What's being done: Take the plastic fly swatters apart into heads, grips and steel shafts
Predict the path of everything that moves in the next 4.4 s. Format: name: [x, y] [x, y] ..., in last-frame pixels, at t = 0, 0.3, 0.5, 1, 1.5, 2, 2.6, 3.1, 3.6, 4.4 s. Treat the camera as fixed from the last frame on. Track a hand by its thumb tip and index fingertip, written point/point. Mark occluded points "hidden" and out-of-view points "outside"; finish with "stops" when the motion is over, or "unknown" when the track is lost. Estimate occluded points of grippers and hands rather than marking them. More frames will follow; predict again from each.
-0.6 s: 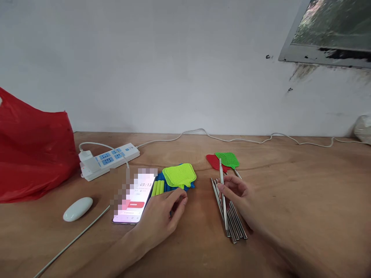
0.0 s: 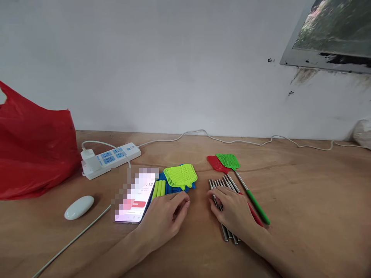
green swatter head: [228, 161] [228, 161] [228, 161] [228, 161] [218, 143] [187, 166] [179, 187] [183, 195] [184, 197] [176, 188]
green swatter grip: [258, 207] [258, 207] [258, 207] [258, 207] [248, 183] [241, 198] [261, 198] [259, 204] [261, 203] [271, 202]
steel telescopic shaft: [243, 182] [243, 182] [243, 182] [243, 182] [239, 170] [224, 184] [224, 195] [224, 202] [225, 200] [237, 195]
left hand: [186, 203]/[186, 210] [186, 204]/[186, 212] [186, 204]/[186, 212] [185, 204]/[186, 212] [185, 203]/[185, 210] [175, 185]/[171, 166] [174, 186]/[173, 176] [177, 187]/[179, 195] [182, 185]/[185, 188] [173, 176]/[176, 176]
right hand: [214, 198]/[209, 199] [215, 198]/[211, 200] [217, 195]/[212, 196] [248, 185]/[241, 178] [242, 176]/[237, 170] [226, 187]/[221, 186] [220, 196]/[220, 197] [216, 202]/[209, 200] [214, 201]/[212, 202] [219, 193]/[222, 198]

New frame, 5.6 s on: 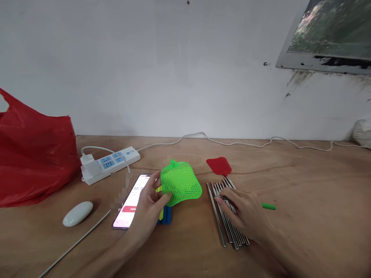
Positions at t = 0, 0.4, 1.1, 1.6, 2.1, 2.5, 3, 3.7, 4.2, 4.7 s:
green swatter head: [181, 182] [183, 178] [180, 179] [186, 177] [191, 172] [191, 172] [189, 172] [187, 183] [190, 181] [190, 181]
green swatter grip: [265, 205] [266, 205] [266, 206] [267, 204] [263, 205] [261, 205] [235, 183] [241, 197] [226, 200] [207, 204]
steel telescopic shaft: [234, 200] [234, 200] [235, 200] [235, 199] [255, 206] [225, 186] [208, 177] [211, 195] [218, 194] [229, 192]
left hand: [174, 187]/[170, 173] [169, 180]/[172, 178] [170, 184]/[177, 177] [169, 188]/[177, 182] [177, 194]/[183, 191] [177, 196]/[182, 196] [175, 194]/[181, 193] [171, 190]/[174, 192] [173, 190]/[176, 192] [187, 207]/[188, 208]
right hand: [220, 198]/[220, 205] [219, 198]/[222, 205] [219, 198]/[221, 205] [224, 199]/[223, 204] [246, 196]/[235, 196] [213, 190]/[209, 175] [204, 180]/[200, 175] [200, 198]/[197, 190] unknown

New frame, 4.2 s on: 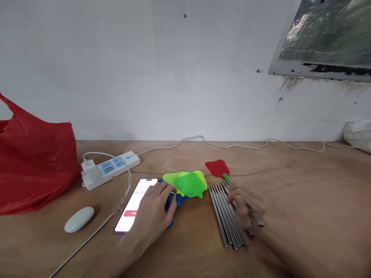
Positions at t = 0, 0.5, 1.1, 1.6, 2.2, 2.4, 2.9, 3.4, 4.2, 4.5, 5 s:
green swatter grip: [225, 202] [207, 206] [195, 199] [191, 202] [179, 192] [170, 192] [166, 205] stops
steel telescopic shaft: [218, 196] [227, 194] [219, 184] [219, 187] [231, 185] [229, 186] [227, 192] [230, 204] [220, 198] [199, 197] [200, 198]
left hand: [174, 194]/[177, 196] [188, 210]/[189, 210] [183, 203]/[181, 216] [185, 206]/[190, 205] [178, 197]/[180, 185] [171, 195]/[174, 183] [169, 193]/[168, 183] [175, 196]/[173, 200] [180, 198]/[177, 206] [189, 208]/[187, 210] [189, 206]/[182, 220]

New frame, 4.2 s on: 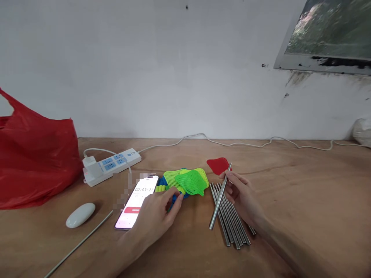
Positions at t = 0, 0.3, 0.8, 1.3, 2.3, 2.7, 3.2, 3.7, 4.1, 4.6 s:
steel telescopic shaft: [221, 196] [200, 195] [201, 196] [203, 194] [188, 228] [194, 232] [188, 229] [191, 231] [185, 229] [188, 225]
left hand: [180, 195]/[177, 204] [189, 206]/[188, 208] [190, 204]/[182, 218] [194, 198]/[179, 218] [168, 234]/[166, 246] [188, 234]/[188, 243] [181, 232]/[178, 242] [181, 234]/[180, 244] [178, 228]/[172, 238] [176, 226]/[168, 238]
right hand: [226, 172]/[221, 180] [212, 185]/[207, 189] [215, 184]/[214, 191] [218, 182]/[217, 188] [224, 215]/[239, 227] [219, 227]/[231, 242] [225, 226]/[225, 236] [231, 231]/[236, 245] [233, 231]/[237, 241] [236, 226]/[244, 238]

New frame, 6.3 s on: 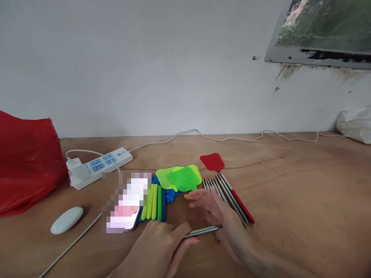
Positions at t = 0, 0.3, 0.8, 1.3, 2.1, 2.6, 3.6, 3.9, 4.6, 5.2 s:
steel telescopic shaft: [190, 234] [187, 230] [194, 234] [188, 211] [236, 206] [231, 200] stops
red swatter head: [212, 161] [212, 161] [212, 161] [212, 161] [212, 161] [212, 161] [212, 161] [212, 161] [204, 146] [194, 165]
red swatter grip: [243, 207] [243, 207] [243, 207] [243, 207] [243, 207] [243, 207] [243, 207] [243, 207] [250, 206] hidden
steel telescopic shaft: [227, 183] [227, 183] [227, 183] [227, 183] [227, 183] [227, 183] [227, 183] [227, 183] [226, 174] [224, 184]
left hand: [191, 237]/[182, 246] [186, 233]/[175, 248] [193, 237]/[180, 253] [185, 215]/[182, 226] [185, 223]/[181, 235] [183, 219]/[181, 232] [182, 220]/[180, 232] [182, 220]/[180, 232] [182, 219]/[180, 232] [168, 195]/[171, 204]
right hand: [212, 185]/[191, 196] [218, 181]/[199, 190] [204, 187]/[197, 194] [211, 177]/[207, 192] [220, 163]/[224, 178] [216, 174]/[215, 173] [229, 182]/[230, 186] [228, 182]/[232, 186] [221, 169]/[217, 166] [212, 180]/[206, 183]

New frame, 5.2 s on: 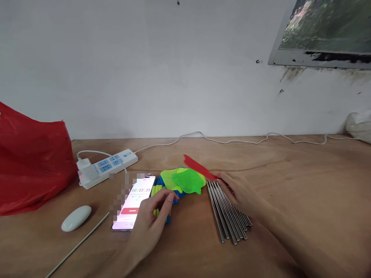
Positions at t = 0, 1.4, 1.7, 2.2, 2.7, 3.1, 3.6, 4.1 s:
red swatter head: [198, 167] [194, 201] [195, 193] [186, 185] [178, 181] stops
red swatter grip: hidden [251, 187] [252, 188] [250, 200] [237, 185] [218, 201] [190, 209] [186, 206]
steel telescopic shaft: [229, 185] [228, 205] [228, 205] [221, 202] [271, 204] [250, 191] [218, 200] [217, 192]
left hand: [174, 196]/[176, 205] [176, 191]/[174, 207] [179, 207]/[185, 196] [175, 199]/[181, 192] [170, 191]/[171, 186] [176, 202]/[183, 198] [186, 214]/[188, 209] [179, 208]/[182, 216]
right hand: [217, 182]/[211, 185] [220, 195]/[206, 191] [220, 194]/[206, 186] [214, 197]/[199, 186] [300, 193]/[260, 206] [269, 166]/[248, 191] [217, 185]/[215, 193] [223, 179]/[219, 181]

